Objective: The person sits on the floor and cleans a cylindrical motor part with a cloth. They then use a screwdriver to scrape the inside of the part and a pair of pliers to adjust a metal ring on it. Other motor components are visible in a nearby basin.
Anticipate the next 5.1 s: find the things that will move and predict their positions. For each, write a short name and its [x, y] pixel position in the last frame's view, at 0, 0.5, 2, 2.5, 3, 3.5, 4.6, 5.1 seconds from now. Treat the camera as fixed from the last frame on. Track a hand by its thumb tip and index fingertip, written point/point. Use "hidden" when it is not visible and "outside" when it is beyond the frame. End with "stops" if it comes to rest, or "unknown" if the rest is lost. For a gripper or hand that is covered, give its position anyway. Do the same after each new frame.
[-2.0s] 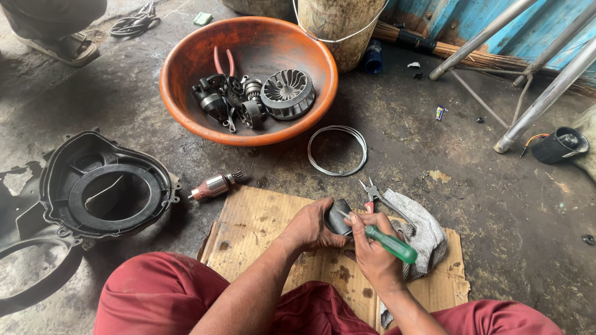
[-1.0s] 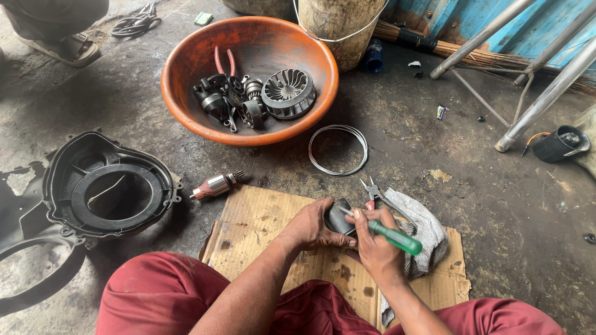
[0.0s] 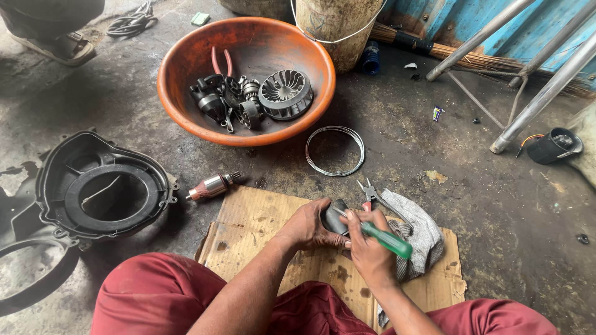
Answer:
green-handled screwdriver: [376, 234] [368, 232] [371, 235] [364, 232] [378, 235] [375, 236] [358, 249] [357, 242]
left hand: [347, 247]/[329, 215] [347, 240]/[332, 201] [339, 236]/[330, 210] [342, 237]/[331, 212] [339, 241]/[332, 210] [338, 239]/[331, 219] stops
right hand: [350, 219]/[352, 222] [345, 218]/[348, 225] [343, 220]/[347, 226] [339, 215]/[343, 222] [351, 223]/[351, 222] [351, 222]/[352, 222] [342, 235]/[340, 236] [343, 227]/[341, 230]

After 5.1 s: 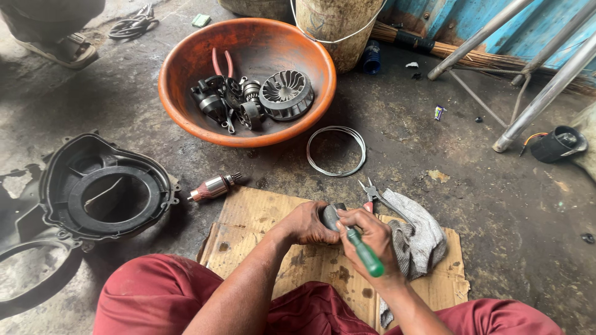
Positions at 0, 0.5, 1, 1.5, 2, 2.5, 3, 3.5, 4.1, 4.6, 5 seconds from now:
green-handled screwdriver: [359, 245] [370, 251] [373, 242] [374, 244] [378, 245] [381, 234] [379, 234] [380, 228] [379, 226] [387, 229] [379, 235]
right hand: [344, 229]/[343, 232] [349, 231]/[350, 232] [351, 224]/[354, 228] [349, 226]/[353, 228] [353, 224]/[356, 227] [355, 218]/[358, 222] [352, 216]/[356, 220] [353, 215]/[358, 220] [355, 213]/[358, 219] [354, 217]/[355, 223] [355, 218]/[356, 223]

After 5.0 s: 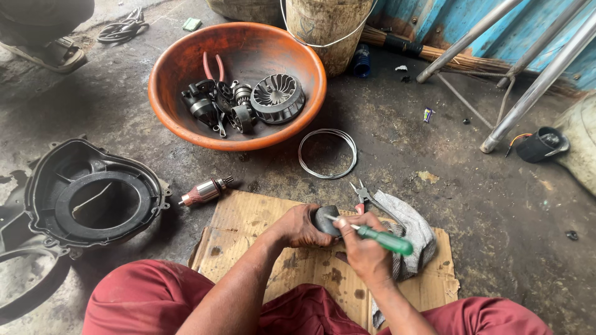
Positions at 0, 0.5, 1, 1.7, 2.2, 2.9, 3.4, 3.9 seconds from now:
green-handled screwdriver: [372, 234] [380, 226] [378, 227] [380, 225] [375, 225] [375, 226] [375, 230] [370, 232]
left hand: [333, 243]/[329, 222] [333, 243]/[329, 222] [334, 245]/[327, 223] [349, 237]/[322, 209] [347, 241]/[330, 213] [348, 242]/[330, 219] [348, 239]/[330, 216] [348, 238]/[334, 212]

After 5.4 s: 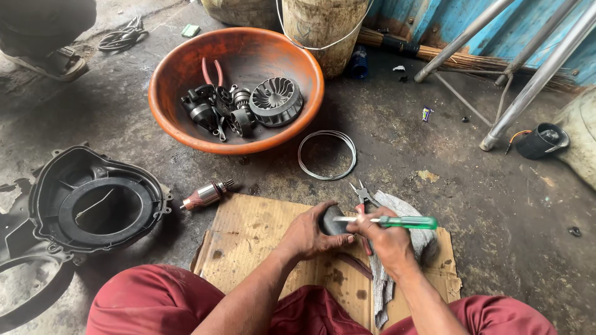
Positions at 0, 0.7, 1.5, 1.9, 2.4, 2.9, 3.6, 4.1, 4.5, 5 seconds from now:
green-handled screwdriver: [387, 221] [383, 232] [372, 236] [369, 236] [385, 230] [382, 241] [375, 236] [382, 243] [390, 242] [376, 249]
right hand: [361, 216]/[364, 221] [350, 220]/[357, 227] [342, 220]/[349, 227] [342, 221]/[347, 228] [355, 217]/[360, 225] [349, 226]/[355, 233] [347, 221]/[351, 229] [352, 227]/[359, 238] [360, 226]/[363, 234] [349, 232]/[354, 239]

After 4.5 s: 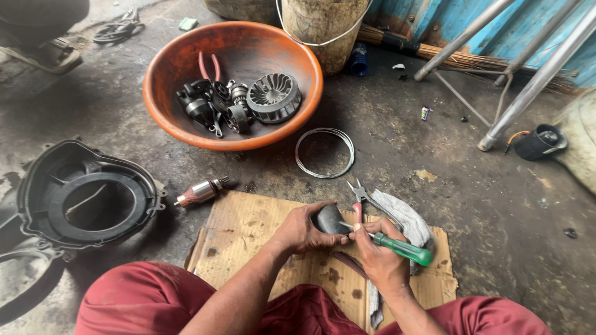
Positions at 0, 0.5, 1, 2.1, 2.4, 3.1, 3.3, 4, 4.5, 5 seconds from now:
green-handled screwdriver: [386, 242] [372, 248] [375, 248] [380, 247] [376, 248] [377, 248] [372, 237] [377, 244] [367, 241] [364, 237]
right hand: [356, 226]/[360, 234] [346, 232]/[350, 238] [344, 230]/[350, 237] [349, 229]/[354, 239] [345, 230]/[352, 239] [347, 228]/[354, 238] [343, 224]/[347, 232] [347, 226]/[352, 234] [342, 220]/[347, 228] [339, 219]/[341, 226]

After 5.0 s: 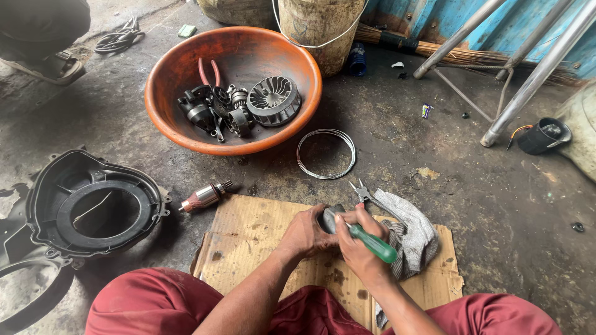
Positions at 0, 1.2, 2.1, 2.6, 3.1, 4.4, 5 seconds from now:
green-handled screwdriver: [365, 237] [367, 250] [374, 227] [376, 235] [368, 229] [371, 236] [373, 231]
left hand: [347, 235]/[331, 209] [345, 237]/[328, 209] [339, 251]/[327, 202] stops

